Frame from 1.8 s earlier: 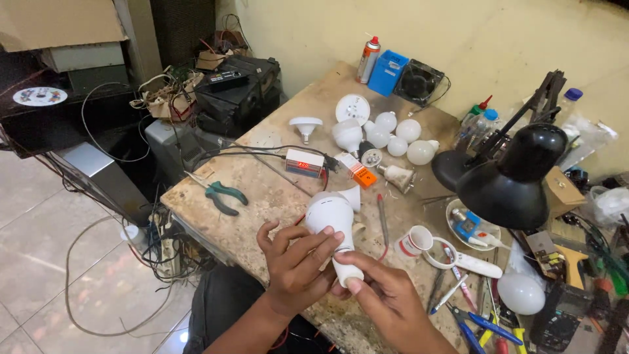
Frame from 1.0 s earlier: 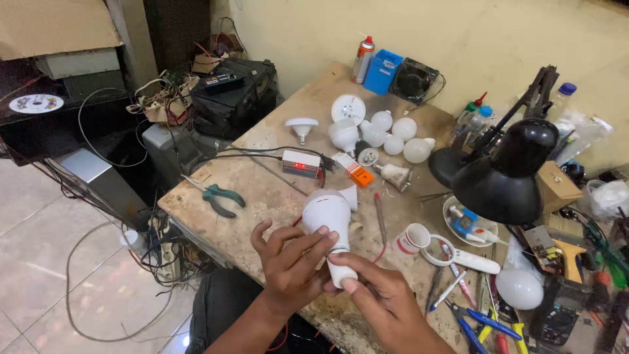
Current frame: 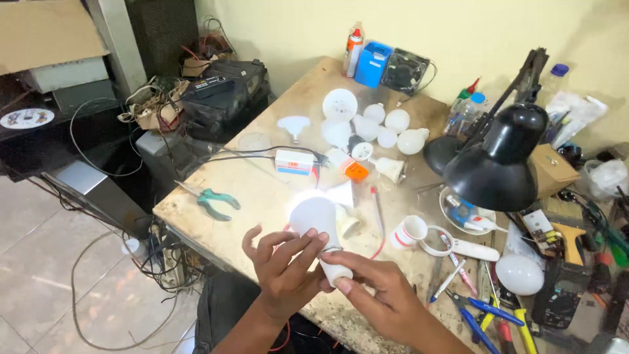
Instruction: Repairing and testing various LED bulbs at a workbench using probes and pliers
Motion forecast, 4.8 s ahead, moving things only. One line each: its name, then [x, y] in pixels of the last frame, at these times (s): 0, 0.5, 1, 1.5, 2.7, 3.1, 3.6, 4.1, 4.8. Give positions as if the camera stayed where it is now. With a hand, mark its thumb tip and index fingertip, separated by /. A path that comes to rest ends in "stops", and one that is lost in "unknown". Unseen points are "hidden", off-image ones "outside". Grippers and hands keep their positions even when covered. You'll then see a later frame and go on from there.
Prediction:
round white LED bulb: [313, 220] [311, 223] [317, 227] [320, 229] [264, 136] [254, 132] [274, 136] stops
small white bulb socket: [336, 269] [344, 249] [352, 246] [352, 246] [436, 245] [480, 296] [480, 306] [490, 238] hidden
left hand: [333, 269]/[324, 237] [334, 247]/[331, 235] [337, 244]/[338, 232] [340, 245]/[341, 235] [253, 121]/[242, 107] [254, 108]/[241, 119] [280, 114]/[263, 122] [280, 106]/[270, 115] [326, 137]/[352, 124]
right hand: [337, 285]/[324, 258] [336, 263]/[342, 239] [356, 266]/[348, 239] [351, 257]/[351, 238] [431, 260]/[428, 233] [471, 302]/[479, 280] [468, 308]/[477, 287] [482, 243]/[496, 229] [466, 236]/[481, 227]

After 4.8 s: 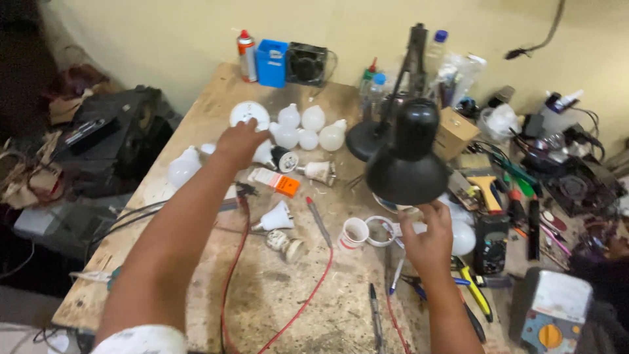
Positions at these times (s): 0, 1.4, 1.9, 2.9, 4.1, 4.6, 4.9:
black desk lamp: [409, 159] [431, 158] [428, 161] [430, 163] hidden hidden hidden
left hand: [248, 154]/[270, 133] [467, 150]/[423, 103] [466, 151]/[418, 107] [465, 156]/[418, 108] [419, 164]/[410, 150] [418, 156]/[415, 157] [426, 159]/[422, 146]
right hand: [406, 216]/[416, 204] [422, 198]/[425, 168] [434, 178]/[409, 174] [445, 185]/[414, 171] unknown

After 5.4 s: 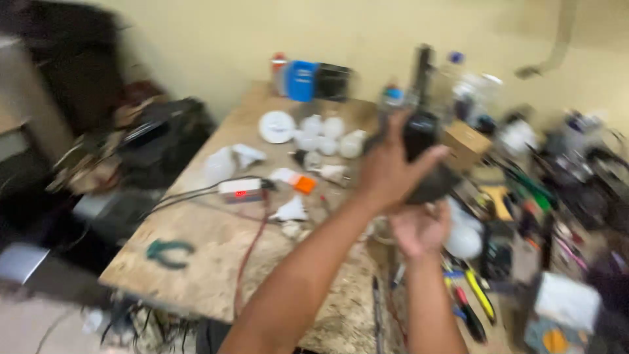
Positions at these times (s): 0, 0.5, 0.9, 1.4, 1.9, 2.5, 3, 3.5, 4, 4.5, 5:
black desk lamp: [425, 162] [440, 161] [437, 161] [436, 164] [436, 164] [437, 165] [435, 164] [435, 164] [424, 168] [434, 163] [417, 147]
left hand: [444, 153]/[408, 110] [459, 147]/[418, 107] [457, 147]/[414, 109] [456, 148]/[414, 110] [456, 151]/[415, 111] [455, 152]/[416, 111] [454, 151]/[415, 111] [454, 151]/[414, 111] [441, 157]/[405, 118] [447, 160]/[425, 113] [433, 135]/[404, 97]
right hand: [443, 195]/[422, 180] [448, 189]/[427, 178] [447, 183]/[422, 180] [437, 180]/[414, 176] [448, 189]/[421, 180] [445, 185]/[416, 178] [450, 184]/[419, 176] [450, 185]/[423, 177] [443, 182]/[414, 171] [415, 178]/[380, 176] [430, 192]/[412, 190]

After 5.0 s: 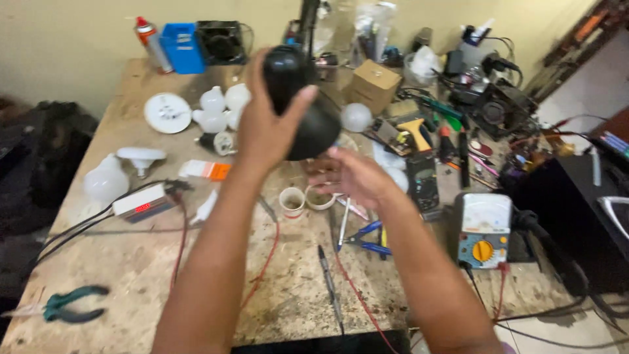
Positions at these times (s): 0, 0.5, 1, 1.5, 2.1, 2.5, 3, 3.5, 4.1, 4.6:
black desk lamp: [300, 106] [281, 112] [261, 110] [260, 113] [241, 73] [226, 77] [237, 86] [243, 89] [266, 74] [285, 76]
small circuit board: [393, 137] [393, 137] [393, 137] [398, 129] [403, 120] [418, 120] [399, 126] [403, 124] [398, 122] [393, 141]
left hand: [310, 90]/[269, 49] [302, 83]/[252, 46] [293, 70]/[253, 47] [286, 65]/[248, 46] [252, 14]/[224, 18] [241, 21]/[217, 17] [250, 32]/[224, 27] [252, 36]/[225, 33] [266, 18]/[230, 29] [287, 25]/[234, 31]
right hand: [333, 148]/[316, 150] [539, 6]/[529, 7] [461, 123]/[461, 119] [380, 145]/[376, 115] [405, 133]/[395, 107] [421, 121]/[421, 85] [404, 144]/[396, 140] [413, 144]/[399, 150] [405, 138]/[393, 138] [323, 104]/[293, 112]

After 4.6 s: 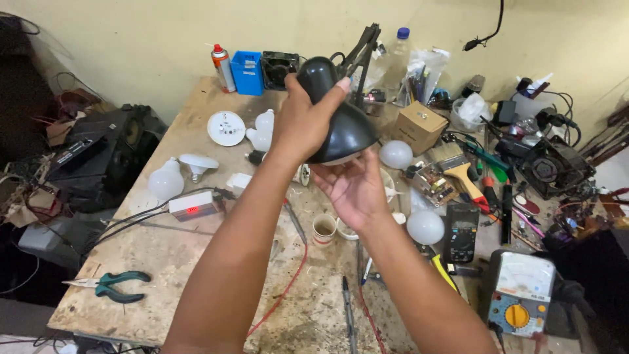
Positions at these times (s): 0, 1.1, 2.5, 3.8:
black desk lamp: [334, 115] [338, 118] [344, 122] [350, 135]
left hand: [345, 81]/[297, 77] [342, 86]/[296, 82] [334, 99]/[302, 92] [229, 243]/[256, 220]
right hand: [365, 147]/[336, 150] [348, 152]/[340, 141] [362, 158]/[324, 154] [315, 306]/[328, 258]

